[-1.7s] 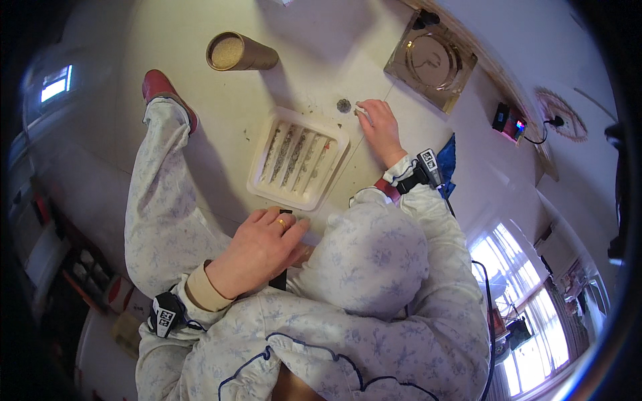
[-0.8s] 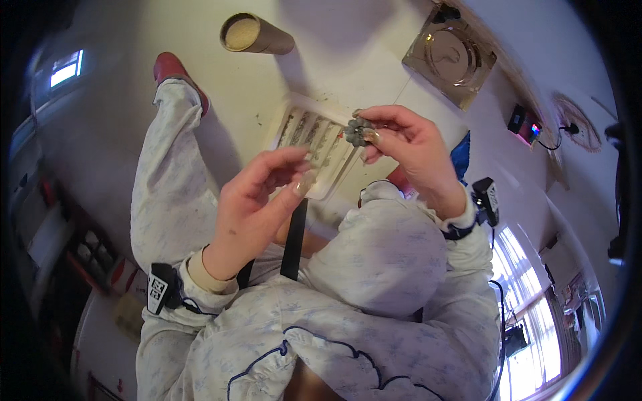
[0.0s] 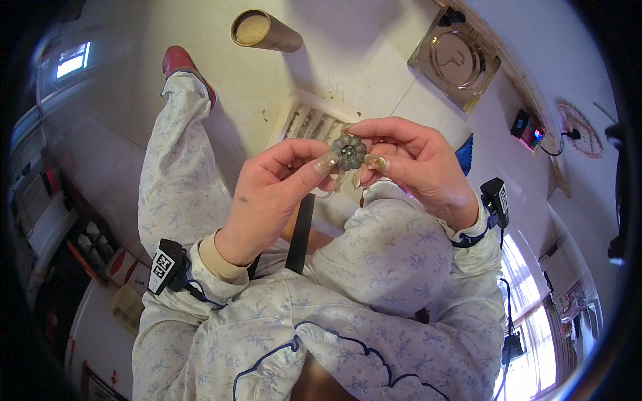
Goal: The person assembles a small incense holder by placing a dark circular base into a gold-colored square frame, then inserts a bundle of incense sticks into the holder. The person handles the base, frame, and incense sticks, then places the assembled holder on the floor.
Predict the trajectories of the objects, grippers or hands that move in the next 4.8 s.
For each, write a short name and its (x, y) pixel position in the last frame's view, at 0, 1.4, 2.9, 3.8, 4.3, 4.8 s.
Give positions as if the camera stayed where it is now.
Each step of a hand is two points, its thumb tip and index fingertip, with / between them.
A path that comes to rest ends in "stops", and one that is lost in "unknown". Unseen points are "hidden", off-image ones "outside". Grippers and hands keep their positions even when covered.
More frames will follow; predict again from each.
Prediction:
small dark flower-shaped incense base: (348, 152) (461, 62) (461, 55) stops
gold incense tube with white neck: (284, 38) (284, 38) (284, 38) (285, 49) (311, 57) (380, 176)
gold cylindrical tube lid: (255, 29) (255, 29) (255, 29) (267, 38) (327, 44) (492, 233)
left hand: (322, 162)/(332, 152) (344, 156)/(347, 139) (343, 158)/(349, 131) (133, 140)/(148, 114) (293, 111)/(256, 73) (393, 238)/(416, 187)
right hand: (376, 160)/(351, 130) (457, 61)/(469, 58) (360, 131)/(349, 128) (254, 59)/(227, 17) (299, 71)/(314, 32) (494, 251)/(520, 219)

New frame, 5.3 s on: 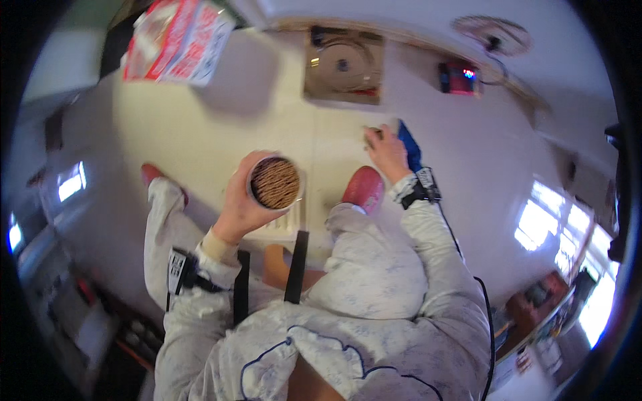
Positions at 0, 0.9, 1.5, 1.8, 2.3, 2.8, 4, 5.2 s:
gold incense tube with white neck: (273, 184) (275, 217) (279, 223) (284, 209) (283, 204) (286, 203) (287, 185) (288, 181)
small bunch of incense sticks: hidden hidden hidden hidden hidden (311, 142) (301, 154) (310, 120)
left hand: (287, 203)/(271, 160) (302, 195)/(290, 186) (298, 195)/(298, 193) (301, 197)/(295, 176) (292, 204)/(291, 172) (295, 211)/(294, 173) (302, 203)/(290, 160) (304, 200)/(292, 162)
right hand: (367, 150)/(367, 129) (294, 149)/(283, 161) (302, 141)/(289, 156) (309, 129)/(285, 140) (313, 130)/(288, 125) (320, 129)/(299, 121) (310, 134)/(308, 127) (323, 101)/(312, 98)

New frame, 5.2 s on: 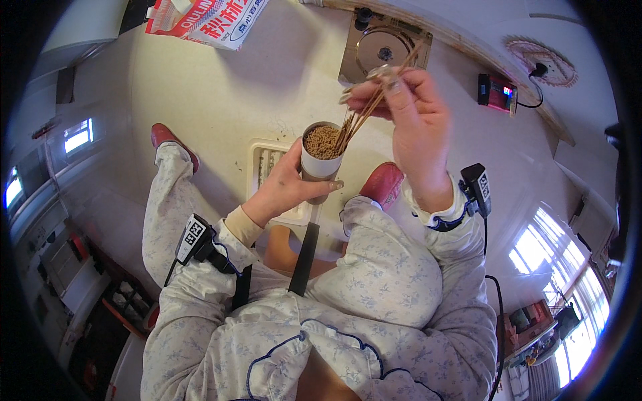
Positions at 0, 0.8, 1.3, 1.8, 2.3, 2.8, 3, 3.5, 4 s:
gold incense tube with white neck: (320, 163) (317, 167) (266, 95) (226, 65) stops
small bunch of incense sticks: (376, 98) (488, 96) (473, 113) (463, 112) (458, 133) (434, 155) (416, 157) (416, 103) (365, 116)
single thin incense stick: hidden hidden (438, 115) (438, 115) (438, 115) (400, 162) (387, 177) (333, 161) (343, 120)
left hand: (338, 188)/(328, 143) (331, 187)/(324, 147) (281, 106)/(269, 86) (237, 66)/(223, 57) (244, 88)/(221, 78) (376, 183)/(378, 129) (379, 183)/(387, 147) (327, 176)/(337, 176) (345, 130)/(363, 138)
right hand: (396, 80)/(383, 74) (558, 75)/(552, 70) (533, 74)/(529, 71) (521, 70)/(517, 67) (524, 71)/(519, 69) (490, 75)/(483, 76) (457, 71)/(449, 75) (457, 47)/(449, 47) (381, 80)/(367, 81)

